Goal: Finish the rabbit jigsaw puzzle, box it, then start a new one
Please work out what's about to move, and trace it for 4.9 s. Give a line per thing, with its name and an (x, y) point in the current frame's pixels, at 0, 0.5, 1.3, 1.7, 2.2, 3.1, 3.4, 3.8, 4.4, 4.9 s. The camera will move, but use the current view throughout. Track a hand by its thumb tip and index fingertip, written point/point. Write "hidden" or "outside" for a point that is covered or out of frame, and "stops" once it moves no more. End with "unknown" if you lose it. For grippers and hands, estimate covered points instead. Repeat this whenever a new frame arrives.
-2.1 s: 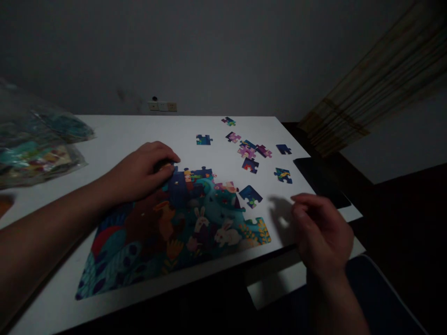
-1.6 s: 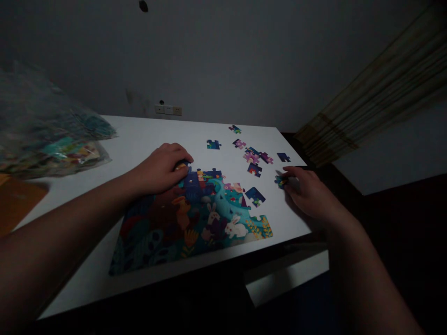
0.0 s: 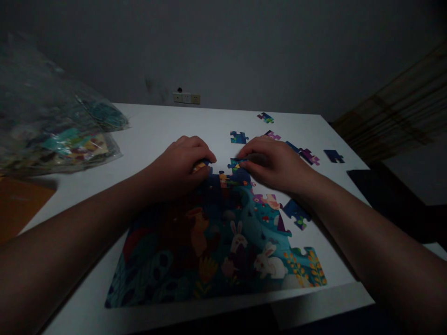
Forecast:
purple and navy puzzle piece: (309, 156) hidden hidden hidden hidden (310, 152) (309, 140) (258, 144) (271, 138) (262, 149)
left hand: (208, 168)/(214, 165) (209, 167)/(214, 160) (187, 149)/(181, 154) (188, 149)/(180, 156) (189, 148)/(181, 156) (189, 149)/(181, 156) stops
right hand: (244, 165)/(238, 163) (274, 126)/(266, 130) (308, 134)/(298, 132) (283, 144)/(286, 145) (303, 140)/(317, 137) (301, 157)/(303, 155) (302, 146)/(301, 132) (259, 147)/(254, 135) (258, 152)/(257, 118) (259, 142)/(265, 142)

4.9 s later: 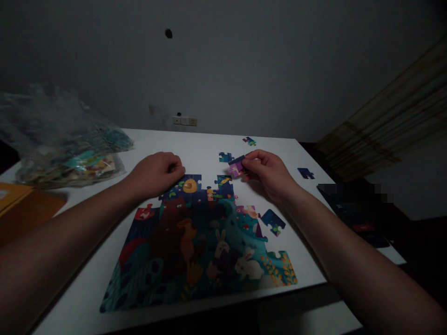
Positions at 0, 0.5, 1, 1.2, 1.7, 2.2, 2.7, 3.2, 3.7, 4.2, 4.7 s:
purple and navy puzzle piece: (237, 168) (239, 182) (243, 198) (244, 198) (245, 190) (266, 213) (270, 211) (263, 217) (262, 218) (257, 216) (250, 207)
left hand: (184, 171)/(176, 176) (185, 171)/(177, 177) (185, 170)/(177, 177) (186, 171)/(177, 177) (185, 172)/(177, 177) (185, 171)/(176, 176) (193, 177)/(182, 172) (191, 175)/(178, 168) (190, 174)/(178, 168) (186, 171)/(174, 164) (182, 167)/(170, 166)
right hand: (238, 163)/(245, 162) (237, 183)/(235, 172) (243, 196)/(243, 193) (246, 199)/(236, 189) (248, 192)/(246, 188) (264, 213)/(251, 206) (275, 211)/(271, 207) (266, 213)/(262, 201) (261, 213)/(265, 198) (257, 212)/(253, 194) (251, 201)/(241, 183)

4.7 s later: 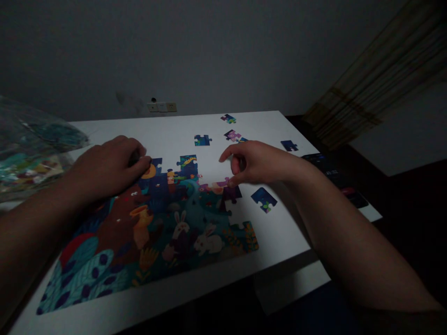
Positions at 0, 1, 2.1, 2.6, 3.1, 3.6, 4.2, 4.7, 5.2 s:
navy puzzle piece with red patch: hidden (261, 166) (259, 165) (258, 166) (255, 166) (223, 160) (214, 161) (218, 172) (239, 141)
right hand: (231, 184)/(221, 166) (270, 107)/(268, 122) (258, 181)/(258, 172) (255, 175)/(258, 167) (254, 174)/(251, 160) (221, 157)/(229, 152) (211, 156)/(210, 148) (215, 168)/(210, 165) (238, 133)/(235, 133)

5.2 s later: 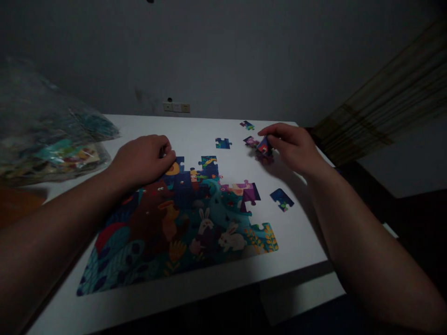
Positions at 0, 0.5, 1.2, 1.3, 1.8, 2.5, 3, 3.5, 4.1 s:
navy puzzle piece with red patch: (263, 147) (271, 152) (283, 160) (283, 160) (283, 160) (283, 160) hidden hidden hidden
pink peacock puzzle piece: (264, 158) (263, 157) (229, 175) (228, 175) (228, 178) stops
pink and navy peacock puzzle piece: (251, 141) (251, 141) (251, 141) (251, 141) (251, 141) (251, 141) (251, 141) (244, 147) (250, 157)
right hand: (262, 139)/(258, 138) (261, 159)/(260, 151) (229, 174)/(224, 168) (230, 172)/(223, 166) (231, 175)/(222, 168) (232, 178)/(227, 173) (262, 138)/(259, 131) (245, 154)/(238, 139) (244, 163)/(240, 155)

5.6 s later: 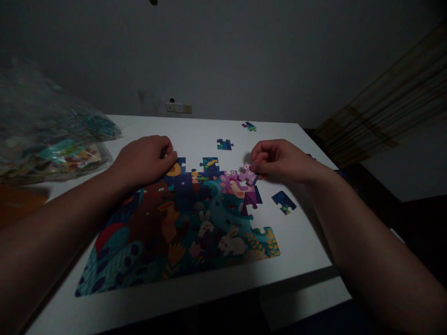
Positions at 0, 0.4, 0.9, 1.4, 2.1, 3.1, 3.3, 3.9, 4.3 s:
navy puzzle piece with red patch: hidden hidden hidden hidden (282, 160) (261, 170) (263, 171) stops
pink and navy peacock puzzle piece: (247, 174) (246, 175) (244, 181) (246, 180) (248, 184) stops
dark navy puzzle piece: (310, 156) (310, 156) (310, 156) (310, 156) hidden hidden hidden (291, 147) (284, 151)
right hand: (247, 171)/(253, 164) (245, 172)/(240, 168) (245, 175)/(239, 174) (246, 180)/(238, 168) (277, 169)/(271, 158) (255, 166)/(253, 166) (254, 169)/(253, 163) (287, 148)/(285, 145) (276, 156)/(269, 149)

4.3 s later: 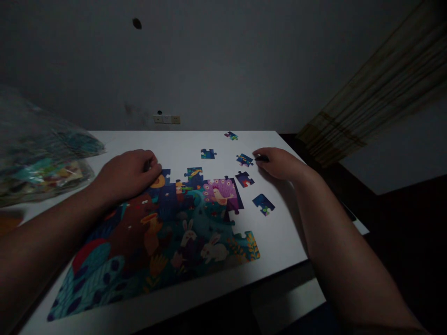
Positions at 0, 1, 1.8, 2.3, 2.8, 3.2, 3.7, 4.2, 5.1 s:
navy puzzle piece with red patch: (244, 179) (244, 179) (244, 179) (244, 179) (244, 179) (244, 179) (244, 179) (244, 176) (232, 169)
blue and teal puzzle piece with yellow marks: (244, 160) (236, 160) (214, 178) stops
dark navy puzzle piece: (263, 158) hidden (254, 166) (254, 166) (254, 166) (254, 166) (254, 166) (254, 166) hidden
left hand: (162, 167)/(152, 172) (163, 169)/(156, 173) (168, 171)/(161, 176) stops
right hand: (257, 163)/(251, 156) (227, 162)/(231, 156) (208, 179)/(204, 177) (209, 180)/(207, 176) (211, 179)/(209, 177) (235, 145)/(232, 161) (250, 186)/(240, 169) (240, 179)/(244, 172) (230, 169)/(232, 166)

